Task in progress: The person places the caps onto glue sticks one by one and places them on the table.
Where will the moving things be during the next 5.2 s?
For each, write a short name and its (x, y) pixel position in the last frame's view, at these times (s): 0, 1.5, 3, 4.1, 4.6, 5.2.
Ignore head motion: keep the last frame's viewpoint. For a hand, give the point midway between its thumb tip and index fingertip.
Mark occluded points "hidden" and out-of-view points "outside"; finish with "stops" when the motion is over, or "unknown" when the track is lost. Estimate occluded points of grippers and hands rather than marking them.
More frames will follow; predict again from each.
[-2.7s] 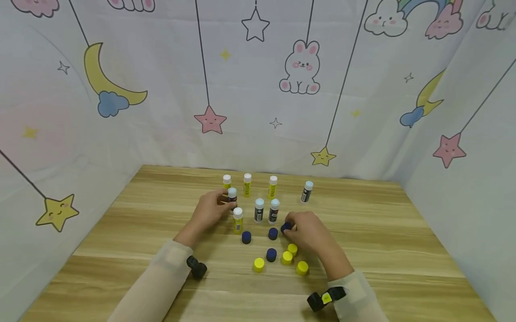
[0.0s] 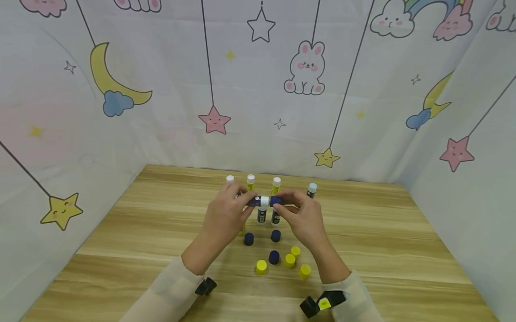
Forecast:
dark blue glue stick: (257, 201) (260, 203) (263, 206) (266, 206) (269, 206) (273, 207)
dark blue cap: (275, 201) (276, 203) (275, 207) (278, 206) (282, 206) (292, 205)
left hand: (251, 199) (255, 201) (258, 205) (260, 207) (263, 207) (257, 208)
right hand: (270, 200) (271, 201) (271, 206) (273, 205) (276, 204) (286, 203)

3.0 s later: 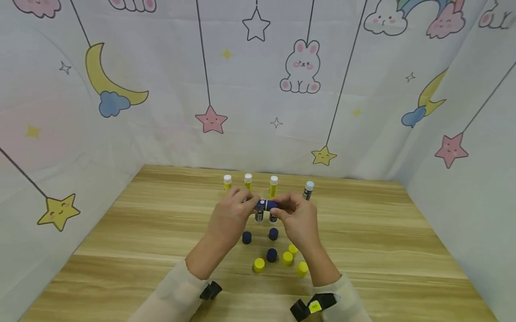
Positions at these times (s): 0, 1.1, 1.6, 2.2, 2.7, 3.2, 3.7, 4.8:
dark blue glue stick: (260, 205) (264, 204) (267, 204) (270, 205) (287, 204) (317, 208) (348, 206) (378, 207)
dark blue cap: (272, 206) (275, 204) (279, 204) (289, 203) (306, 203) (332, 202) (360, 196) (387, 196)
left hand: (255, 204) (257, 205) (260, 205) (254, 207) (246, 202) (235, 196) (233, 197) (233, 201)
right hand: (267, 204) (270, 204) (273, 202) (283, 201) (301, 201) (326, 198) (347, 193) (375, 195)

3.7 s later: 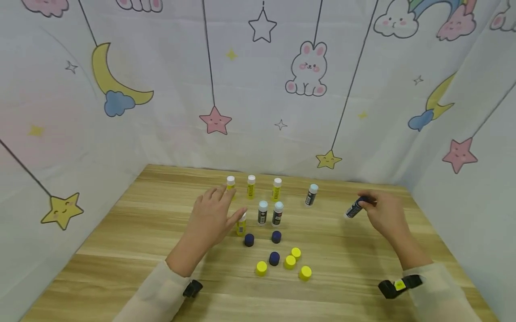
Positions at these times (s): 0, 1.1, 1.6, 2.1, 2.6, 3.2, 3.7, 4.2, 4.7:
dark blue glue stick: (354, 210) (384, 212) stops
dark blue cap: (365, 200) (394, 201) stops
left hand: (236, 199) (236, 203) (237, 205) (236, 207) (236, 210) (237, 214) (243, 224) (249, 232) (251, 234)
right hand: (352, 197) (381, 199) (381, 199) (382, 197) (367, 198) (331, 199) (301, 206) (282, 209) (273, 213)

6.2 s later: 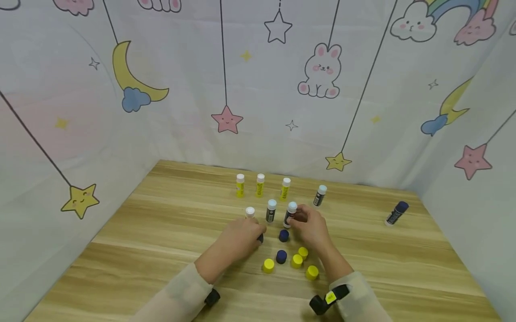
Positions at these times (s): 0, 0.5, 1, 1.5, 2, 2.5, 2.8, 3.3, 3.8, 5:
dark blue cap: (260, 238) (260, 236) (259, 230) (261, 220) (259, 213) (261, 211) (262, 212) (264, 216) (268, 218) (273, 219)
left hand: (258, 237) (260, 237) (260, 231) (259, 221) (256, 213) (257, 210) (257, 211) (259, 214) (263, 217) (268, 218)

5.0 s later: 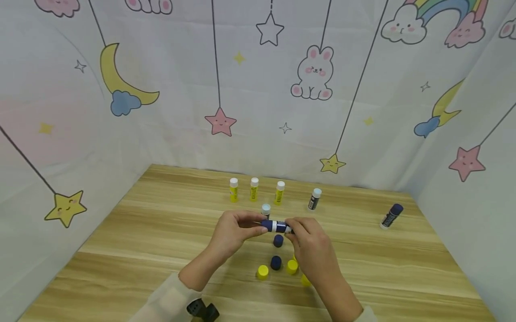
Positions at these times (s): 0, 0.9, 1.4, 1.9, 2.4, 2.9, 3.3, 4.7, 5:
dark blue glue stick: (283, 227) (282, 227) (282, 229) (284, 228) (284, 229) (284, 230) (285, 229) (296, 235) (298, 240)
dark blue cap: (267, 224) (270, 225) (270, 227) (272, 228) (273, 229) (272, 229) (273, 228) (291, 228) (302, 228)
left hand: (262, 223) (264, 223) (265, 224) (267, 225) (268, 226) (269, 226) (270, 225) (284, 229) (278, 231)
right hand: (281, 227) (282, 226) (280, 228) (283, 227) (283, 228) (284, 228) (284, 228) (282, 227) (293, 227)

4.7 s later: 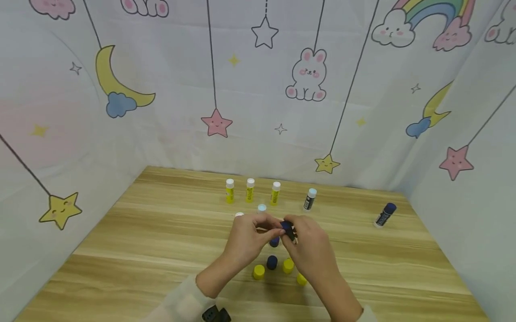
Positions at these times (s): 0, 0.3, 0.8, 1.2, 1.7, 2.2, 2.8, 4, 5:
dark blue glue stick: (291, 233) (293, 238) (328, 226) (356, 218) (369, 218) (372, 216) (372, 216) hidden (373, 216)
dark blue cap: (286, 226) (297, 227) (339, 218) (367, 211) (375, 208) (378, 206) stops
left hand: (279, 227) (274, 230) (252, 222) (242, 217) (238, 218) (238, 216) (237, 218) (235, 217) (245, 215)
right hand: (278, 226) (288, 226) (326, 217) (353, 211) (365, 207) (372, 204) (371, 204) (336, 211) (312, 225)

